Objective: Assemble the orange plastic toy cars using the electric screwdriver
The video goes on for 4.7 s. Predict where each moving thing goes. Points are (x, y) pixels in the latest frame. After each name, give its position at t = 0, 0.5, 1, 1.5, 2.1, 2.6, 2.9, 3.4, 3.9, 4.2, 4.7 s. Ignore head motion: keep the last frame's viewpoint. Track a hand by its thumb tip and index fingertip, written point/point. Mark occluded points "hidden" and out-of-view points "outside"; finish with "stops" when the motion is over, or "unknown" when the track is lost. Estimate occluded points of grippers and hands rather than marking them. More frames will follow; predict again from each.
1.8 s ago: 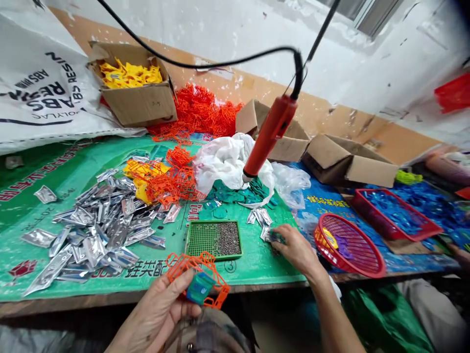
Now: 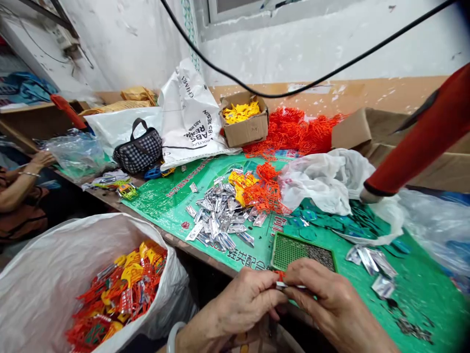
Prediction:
orange toy car frame with teal roof: (280, 278) (290, 270) (295, 275) (293, 278) (292, 275) (293, 269) (295, 269) (286, 270) (286, 306) (280, 289) (270, 271)
silver toy car side panel: (281, 284) (292, 285) (298, 302) (297, 309) hidden hidden hidden hidden (291, 298) (277, 275) (265, 258)
left hand: (287, 296)/(294, 310) (282, 287)/(300, 284) (283, 302)/(304, 296) (286, 305)/(304, 296) (276, 301)/(302, 294) (272, 286)/(287, 289) (274, 289)/(290, 294) (272, 289)/(289, 297) (293, 320)/(293, 325) (282, 287)/(287, 286) (272, 264)/(275, 259)
right hand: (286, 284)/(282, 291) (304, 287)/(304, 285) (312, 303)/(312, 301) (310, 307)/(308, 303) (308, 301)/(300, 295) (305, 295)/(301, 293) (306, 293)/(302, 291) (299, 290)/(298, 297) (295, 300)/(297, 300) (410, 227)/(443, 211) unknown

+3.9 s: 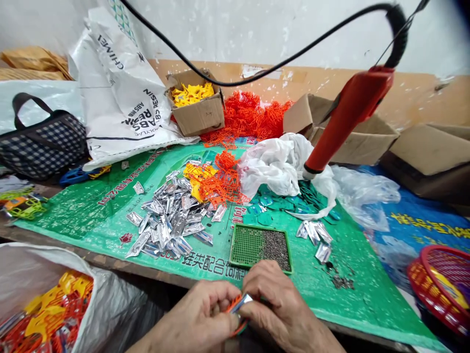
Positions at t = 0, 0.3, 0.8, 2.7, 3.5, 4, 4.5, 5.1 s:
orange toy car frame with teal roof: (237, 314) (231, 297) (221, 278) (221, 266) (222, 259) (222, 250) (223, 251) (221, 264)
silver toy car side panel: (243, 302) (228, 281) (216, 264) (219, 254) (221, 257) stops
red electric screwdriver: (347, 120) (347, 120) hidden (296, 179) (292, 200) (284, 210) (280, 210) (284, 214)
left hand: (245, 327)/(246, 330) (232, 295)/(239, 290) (222, 270)/(228, 261) (227, 260)/(228, 257) (228, 263)/(236, 252) (230, 263)/(236, 258) (228, 264)/(236, 261) (230, 268)/(236, 261)
right hand: (244, 307)/(248, 303) (339, 206)/(360, 188) unknown

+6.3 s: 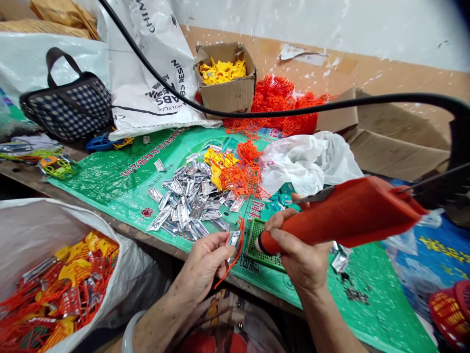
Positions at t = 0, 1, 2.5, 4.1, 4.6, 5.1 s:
orange toy car frame with teal roof: (234, 256) (235, 257) (231, 266) (238, 242) (221, 239) (216, 231)
silver toy car side panel: (233, 240) (234, 246) (236, 244) (239, 259) hidden hidden
red electric screwdriver: (340, 217) (368, 209) (353, 205) (381, 170) (372, 125) (372, 125)
left hand: (239, 247)/(241, 244) (237, 249)/(235, 247) (244, 252)/(239, 254) (227, 261)/(239, 266) (206, 240)/(219, 249) (204, 227)/(213, 241)
right hand: (272, 228)/(282, 224) (285, 226)/(302, 206) (251, 239)/(266, 219) (309, 206)/(357, 183) (234, 203)/(244, 207) (234, 210)/(235, 217)

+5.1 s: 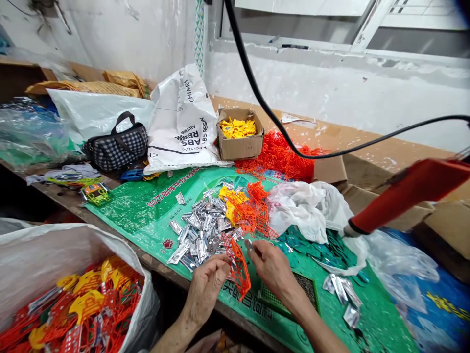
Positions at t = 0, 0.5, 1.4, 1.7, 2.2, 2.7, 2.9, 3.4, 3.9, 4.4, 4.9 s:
orange toy car frame with teal roof: (239, 268) (246, 254) (257, 250) (260, 253) (256, 252) (252, 252) (260, 249) (272, 255) (276, 257) stops
silver toy car side panel: (250, 245) (256, 248) (269, 254) (265, 260) (258, 270) (250, 269) (262, 263) (273, 272) (280, 281) hidden hidden
left hand: (230, 263)/(234, 277) (250, 258)/(258, 251) (260, 262)/(265, 263) (261, 265)/(262, 262) (255, 262)/(252, 257) (250, 257)/(250, 258) (255, 252)/(258, 257) (263, 265)/(272, 269) (265, 280)/(280, 273) stops
right hand: (249, 247)/(249, 254) (256, 266)/(252, 243) (264, 252)/(266, 255) (269, 257)/(266, 269) (260, 274)/(264, 287) unknown

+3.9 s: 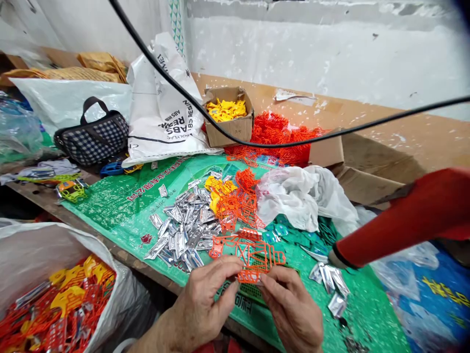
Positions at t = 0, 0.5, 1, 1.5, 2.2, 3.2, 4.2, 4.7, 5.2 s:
orange toy car frame with teal roof: (248, 255) (248, 256) (247, 256) (246, 257) (246, 255) (242, 265) (239, 285) (234, 298) (227, 294)
silver toy car side panel: (250, 233) (249, 234) (248, 236) (247, 235) (249, 233) (245, 244) (233, 263) (232, 282) hidden
silver toy car side panel: (250, 282) hidden hidden hidden (247, 279) hidden (237, 308) (236, 313) (231, 281)
left hand: (233, 281)/(249, 275) (232, 284)/(248, 272) (233, 283)/(249, 276) (234, 282)/(249, 277) (229, 276)/(240, 278) (234, 282)/(234, 295) (224, 303)/(230, 318) (227, 317)/(225, 344) (234, 285)/(234, 305)
right hand: (266, 285)/(256, 277) (266, 283)/(255, 277) (264, 284)/(254, 278) (260, 280)/(251, 273) (264, 279)/(254, 272) (255, 287)/(249, 283) (243, 304)/(244, 309) (238, 317)/(243, 319) unknown

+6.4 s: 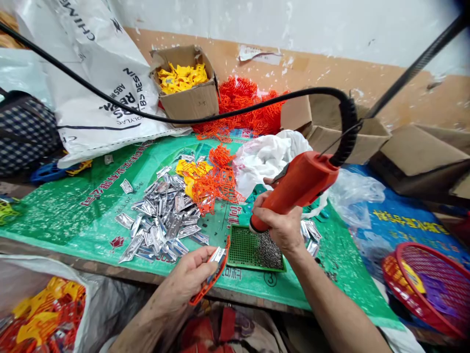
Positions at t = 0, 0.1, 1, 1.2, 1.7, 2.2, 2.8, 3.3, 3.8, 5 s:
orange toy car frame with teal roof: (216, 274) (215, 273) (218, 271) (218, 272) (218, 274) (217, 273) (215, 277) (212, 264) (211, 264) (215, 265)
silver toy car side panel: (217, 258) (216, 257) (218, 256) (219, 257) (220, 258) (219, 258) (219, 258) (211, 249) stops
red electric screwdriver: (295, 189) (293, 191) (290, 193) (296, 190) (326, 205) (309, 204) (308, 204) (311, 184) (288, 190) (327, 189)
left hand: (224, 260)/(227, 262) (224, 260)/(227, 263) (224, 262)/(227, 257) (225, 262)/(228, 260) (225, 264)/(228, 259) (225, 264)/(228, 258) (226, 263)/(229, 257) (219, 253)/(222, 246) (220, 252)/(219, 245) (219, 252)/(216, 251)
right hand: (254, 207)/(261, 200) (254, 208)/(260, 200) (252, 210)/(258, 204) (256, 207)/(261, 203) (249, 234)/(264, 193) (235, 237)/(248, 205) (231, 240)/(240, 212) (256, 207)/(263, 205) (248, 208)/(253, 206) (261, 216)/(271, 190)

